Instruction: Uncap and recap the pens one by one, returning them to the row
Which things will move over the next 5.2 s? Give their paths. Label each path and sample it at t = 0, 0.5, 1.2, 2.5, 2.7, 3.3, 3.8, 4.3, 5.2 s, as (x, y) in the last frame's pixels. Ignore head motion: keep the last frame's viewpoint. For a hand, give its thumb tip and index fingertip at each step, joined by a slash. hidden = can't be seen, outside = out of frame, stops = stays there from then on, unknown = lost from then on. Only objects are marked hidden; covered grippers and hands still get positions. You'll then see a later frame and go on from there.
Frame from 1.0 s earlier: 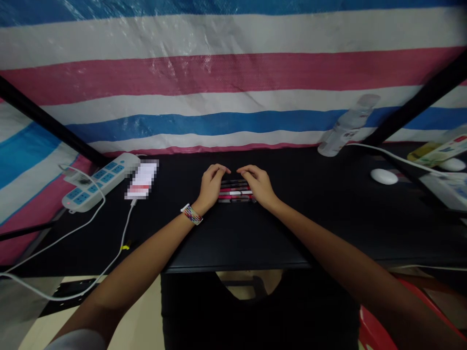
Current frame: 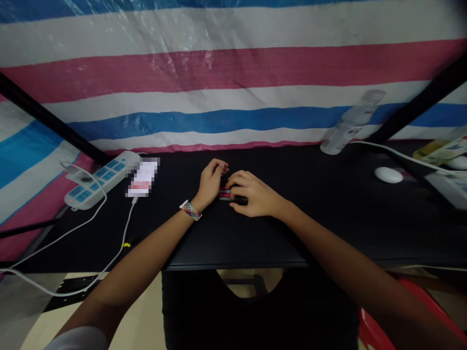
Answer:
black and clear pen: (232, 199) (232, 202) (232, 202) (239, 163) (239, 163) (241, 162) (241, 160) (244, 156) (248, 156)
left hand: (223, 163)/(227, 167) (224, 163)/(228, 169) (227, 165)/(231, 171) (229, 165)/(228, 164) (227, 164)/(227, 167) (226, 161)/(224, 168) (228, 163)/(224, 163) (222, 159)/(219, 160) (220, 163)/(217, 159)
right hand: (231, 203)/(235, 205) (232, 205)/(234, 205) (235, 201)/(236, 204) (252, 159)/(251, 159) (250, 159)/(250, 160) (251, 159)/(251, 160) (253, 157)/(252, 159) (259, 154)/(257, 156) (262, 155)/(261, 154)

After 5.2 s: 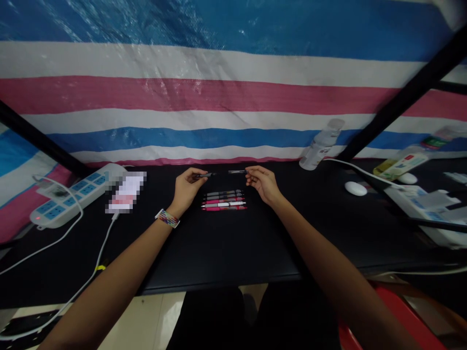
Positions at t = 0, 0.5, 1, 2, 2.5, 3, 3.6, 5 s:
left hand: (208, 177)/(205, 173) (209, 179)/(207, 174) (213, 180)/(210, 177) (215, 179)/(212, 174) (212, 176)/(212, 171) (214, 179)/(214, 179) stops
right hand: (247, 171)/(247, 170) (247, 172)/(246, 172) (241, 173)/(241, 174) (239, 173)/(241, 174) (239, 173)/(241, 174) (239, 173)/(240, 174) (247, 169)/(237, 168) (244, 170)/(238, 167)

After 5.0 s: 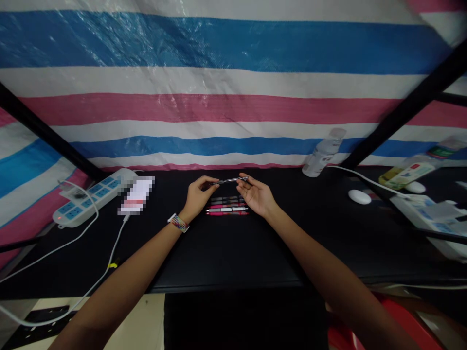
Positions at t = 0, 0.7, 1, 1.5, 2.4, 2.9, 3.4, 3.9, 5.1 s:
black and clear pen: (230, 181) (231, 181) (230, 181) (230, 181) (229, 194) stops
red and clear pen: (227, 213) (227, 213) (227, 213) (227, 213) (227, 213) (227, 213) (227, 213) (227, 213) (235, 222)
left hand: (219, 184)/(219, 181) (220, 185)/(220, 182) (220, 185)/(220, 182) (220, 184)/(220, 183) (221, 192)/(221, 194) (220, 194)/(221, 196) (232, 206)/(230, 207) (239, 216)/(235, 216) (230, 215)/(229, 212)
right hand: (247, 177)/(241, 174) (248, 176)/(243, 173) (247, 176)/(243, 174) (250, 175)/(244, 173) (242, 194)/(238, 195) (243, 194)/(238, 195) (242, 193)/(239, 195) (242, 192)/(237, 192) (245, 210)/(242, 211)

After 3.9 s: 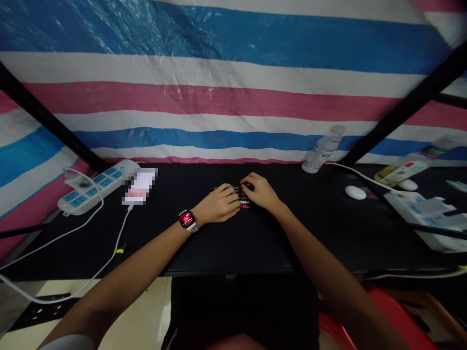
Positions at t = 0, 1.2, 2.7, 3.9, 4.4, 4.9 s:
red and clear pen: (243, 206) (239, 202) (231, 175) stops
left hand: (241, 207)/(237, 208) (232, 206)/(231, 203) (221, 176)/(219, 177) (214, 172)/(213, 170) stops
right hand: (244, 185)/(239, 185) (247, 202)/(244, 202) (242, 174)/(242, 172) (249, 172)/(249, 170) (252, 172)/(252, 169) (249, 174)/(249, 172)

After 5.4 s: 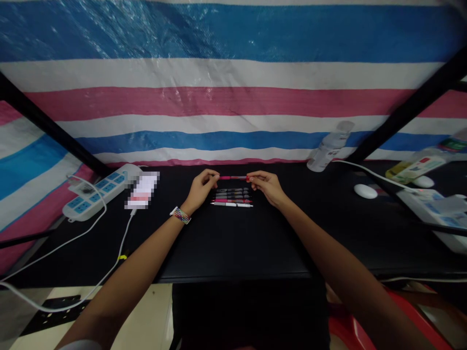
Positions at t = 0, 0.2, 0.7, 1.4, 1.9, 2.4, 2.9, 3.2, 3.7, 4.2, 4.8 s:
right hand: (248, 178)/(247, 175) (247, 179)/(247, 176) (246, 180)/(246, 176) (246, 180)/(247, 177) (253, 172)/(245, 172) (252, 171)/(244, 171) (254, 171)/(247, 170) stops

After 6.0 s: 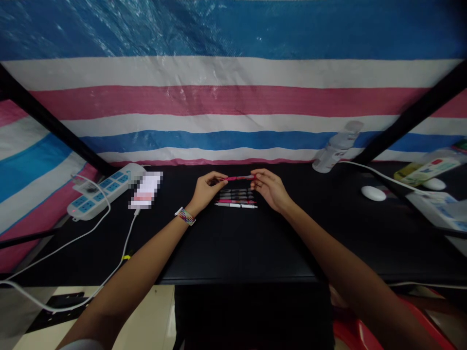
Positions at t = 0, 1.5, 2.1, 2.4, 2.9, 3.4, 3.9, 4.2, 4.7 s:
red and clear pen: (239, 177) (232, 188) stops
white pen: (236, 205) (236, 205) (236, 205) (232, 208) (233, 202) (237, 184) (238, 182) stops
left hand: (228, 181)/(227, 178) (226, 179)/(230, 182) (222, 177)/(228, 183) (224, 177)/(229, 183) (229, 181)/(232, 187) (231, 184)/(232, 185) (229, 181)/(228, 190) (226, 178)/(226, 187) (227, 180)/(226, 180)
right hand: (255, 174)/(251, 173) (242, 187)/(237, 183) (239, 191)/(236, 194) (233, 205)/(232, 211) (233, 204)/(230, 206) (244, 183)/(246, 184) (247, 182)/(246, 179) (248, 180)/(248, 177) (249, 179)/(250, 176)

